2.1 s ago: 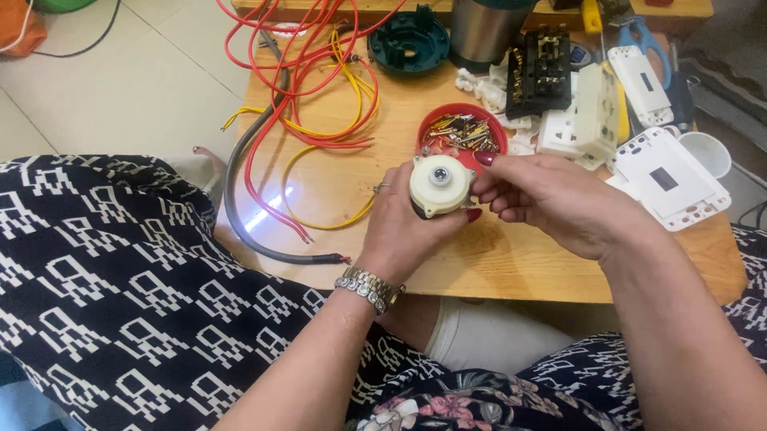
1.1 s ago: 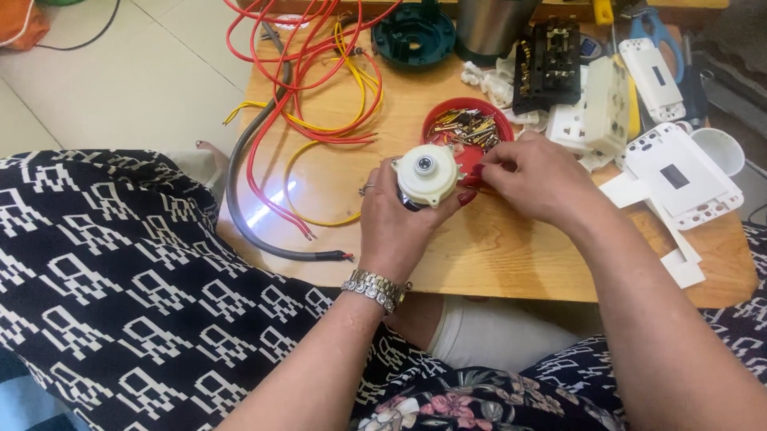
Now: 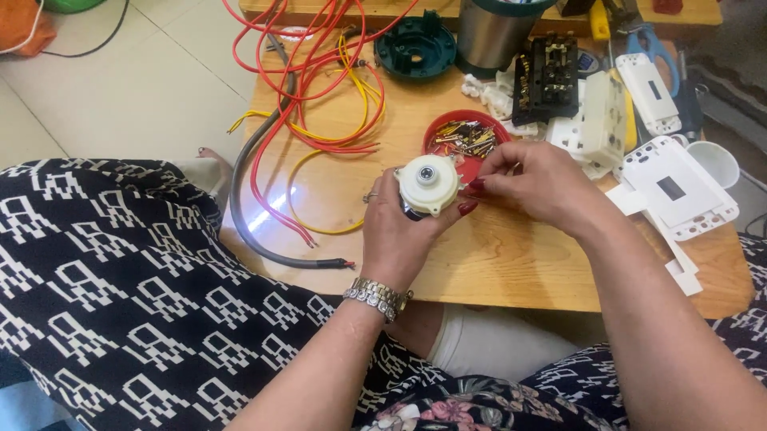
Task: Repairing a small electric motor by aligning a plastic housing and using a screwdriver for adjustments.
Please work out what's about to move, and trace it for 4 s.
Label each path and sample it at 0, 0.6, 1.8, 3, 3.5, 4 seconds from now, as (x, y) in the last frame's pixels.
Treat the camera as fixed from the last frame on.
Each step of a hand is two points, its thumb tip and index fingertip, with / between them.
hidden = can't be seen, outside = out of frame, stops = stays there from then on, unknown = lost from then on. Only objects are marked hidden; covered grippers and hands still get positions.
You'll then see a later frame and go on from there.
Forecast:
left hand: (472, 207)/(421, 177) (457, 204)/(415, 168) stops
right hand: (486, 190)/(481, 182) (491, 183)/(487, 193) (465, 194)/(465, 213) (473, 194)/(463, 196) (469, 195)/(464, 198) (477, 183)/(468, 198)

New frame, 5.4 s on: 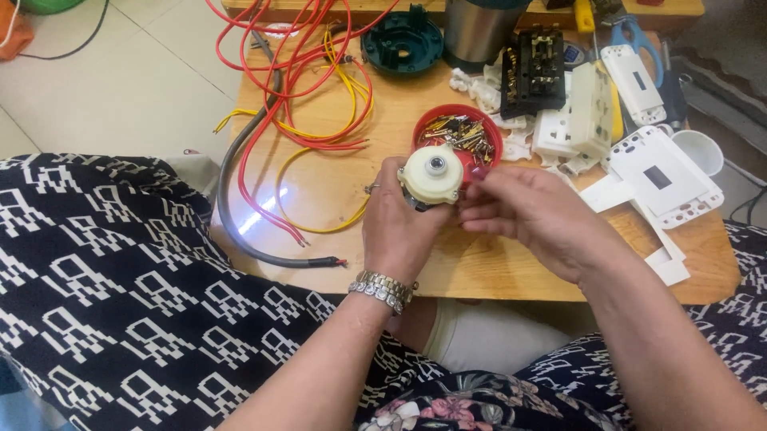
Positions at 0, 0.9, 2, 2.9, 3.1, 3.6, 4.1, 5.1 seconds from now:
small electric motor with cream plastic housing: (433, 177) (414, 168) (400, 170) (409, 176) (406, 176) (388, 162) (385, 155) (382, 152)
orange screwdriver: hidden (509, 218) (467, 180) (462, 180) (459, 179) (467, 182) (474, 213) (465, 210)
left hand: (451, 207)/(415, 168) (443, 193)/(406, 158) (425, 194)/(382, 161) (404, 148)/(398, 149) (395, 142)/(396, 152) (403, 148)/(372, 141) (391, 137)/(365, 136) (413, 153)/(363, 134)
right hand: (479, 180)/(468, 193) (521, 229)/(528, 236) (448, 153)/(441, 169) (451, 146)/(435, 161) (453, 150)/(432, 159) (464, 152)/(446, 166) (481, 201)/(461, 207) (478, 226)/(463, 201)

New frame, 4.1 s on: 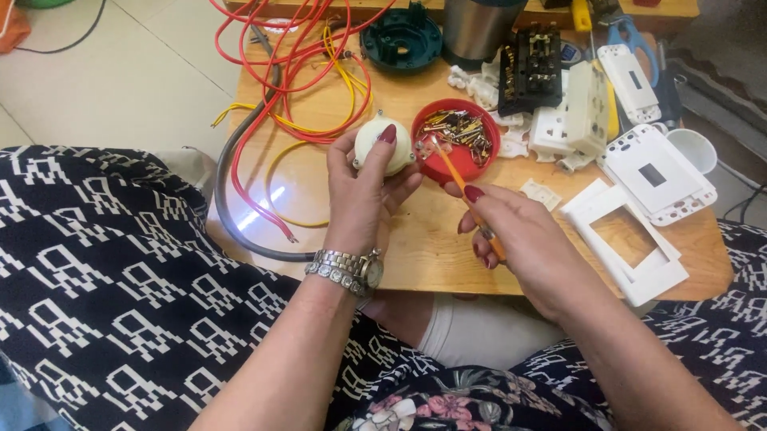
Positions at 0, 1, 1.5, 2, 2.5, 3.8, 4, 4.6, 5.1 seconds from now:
small electric motor with cream plastic housing: (382, 148) (379, 145) (389, 151) (404, 156) (410, 157) (408, 161) stops
orange screwdriver: (471, 206) (461, 202) (468, 204) (480, 212) (483, 216) (485, 209) (486, 204) (488, 204) (491, 199)
left hand: (388, 129)/(363, 130) (411, 146)/(361, 128) (414, 162)/(369, 130) (428, 178)/(389, 137) (426, 180)/(398, 137) (425, 182)/(397, 140) (427, 184)/(399, 142) (426, 185)/(400, 141) (424, 190)/(404, 144)
right hand: (477, 194)/(458, 200) (474, 218)/(459, 194) (478, 215)/(456, 197) (494, 217)/(471, 209) (494, 221)/(473, 215) (494, 218)/(484, 208) (501, 210)/(488, 212) (510, 203)/(497, 215) (496, 210)/(486, 201)

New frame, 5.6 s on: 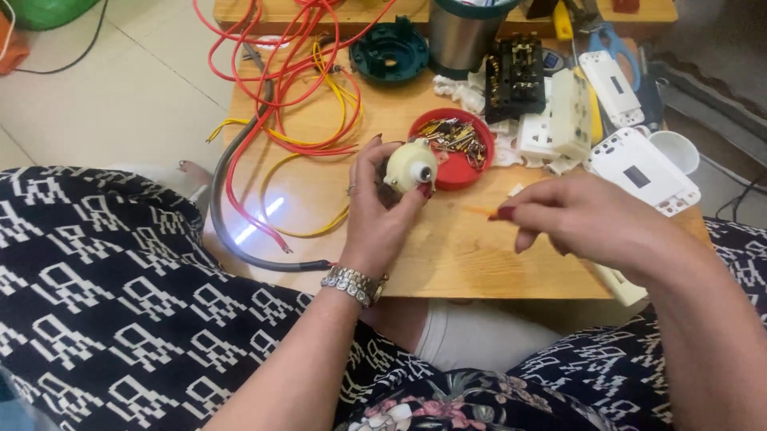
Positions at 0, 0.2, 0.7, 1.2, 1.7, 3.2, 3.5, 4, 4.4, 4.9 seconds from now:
orange screwdriver: (506, 217) (509, 208) (495, 215) (491, 219) (487, 221) (487, 227) (485, 225) (483, 227) (509, 194) (472, 177)
left hand: (422, 194)/(398, 148) (423, 197)/(396, 145) (427, 200)/(400, 147) (428, 200)/(409, 154) (427, 198)/(408, 145) (426, 201)/(410, 148) (425, 201)/(409, 149) (426, 200)/(407, 149) (432, 190)/(404, 154) (387, 151)/(392, 140)
right hand: (505, 214)/(507, 229) (512, 218)/(503, 207) (502, 224)/(491, 219) (495, 229)/(489, 221) (498, 216)/(487, 220) (488, 237)/(477, 229) (489, 222)/(476, 228) (483, 227)/(471, 226) (489, 198)/(491, 212) (446, 160)/(447, 167)

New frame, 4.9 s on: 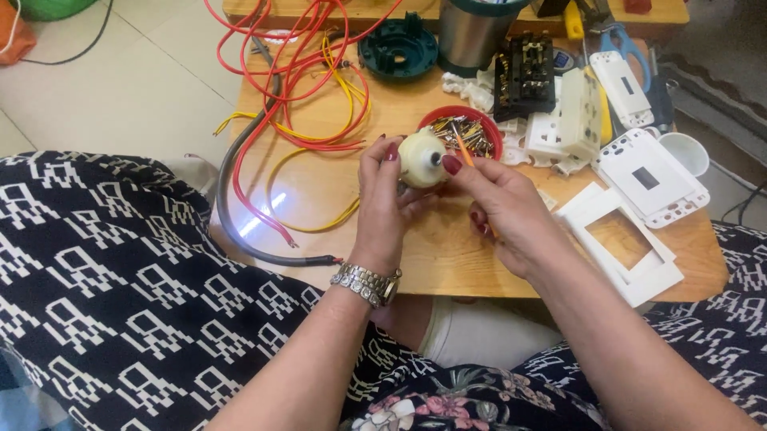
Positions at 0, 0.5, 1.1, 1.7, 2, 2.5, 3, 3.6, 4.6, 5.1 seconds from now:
small electric motor with cream plastic housing: (421, 160) (428, 160) (416, 179) (407, 172) (405, 167) stops
orange screwdriver: (475, 176) (468, 170) (474, 177) (471, 177) (468, 209) (464, 208) (466, 207) (463, 207) (472, 215) (473, 217)
left hand: (390, 149)/(394, 138) (393, 154)/(399, 145) (422, 165)/(381, 153) (431, 188)/(397, 138) (429, 182)/(389, 129) (434, 177)/(392, 125) stops
right hand: (448, 159)/(449, 166) (436, 152)/(443, 162) (431, 191)/(437, 160) (442, 198)/(446, 156) (470, 225)/(461, 187) (465, 224)/(451, 188) (465, 219)/(452, 182) (463, 219)/(450, 185) (469, 194)/(452, 211) (463, 197)/(447, 205)

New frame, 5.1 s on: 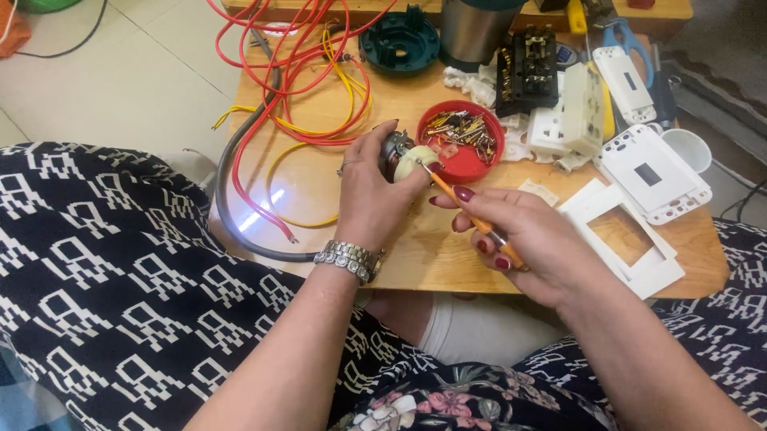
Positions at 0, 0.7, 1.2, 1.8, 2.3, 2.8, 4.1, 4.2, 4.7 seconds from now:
small electric motor with cream plastic housing: (410, 160) (408, 161) (427, 154) (446, 161) (431, 165) (421, 165) (422, 174) stops
orange screwdriver: (473, 214) (481, 214) (485, 199) (510, 181) (505, 179) (495, 176) (493, 215) stops
left hand: (430, 173)/(396, 124) (431, 173)/(392, 129) (443, 146)/(401, 122) (457, 192)/(428, 125) (445, 198)/(420, 124) (446, 193)/(409, 128) (443, 197)/(414, 132) stops
right hand: (464, 195)/(448, 203) (469, 185)/(447, 209) (473, 153)/(452, 179) (507, 142)/(476, 157) (508, 139)/(472, 139) (508, 141)/(463, 135) (485, 222)/(481, 198) (485, 224)/(479, 196) (491, 221)/(483, 208)

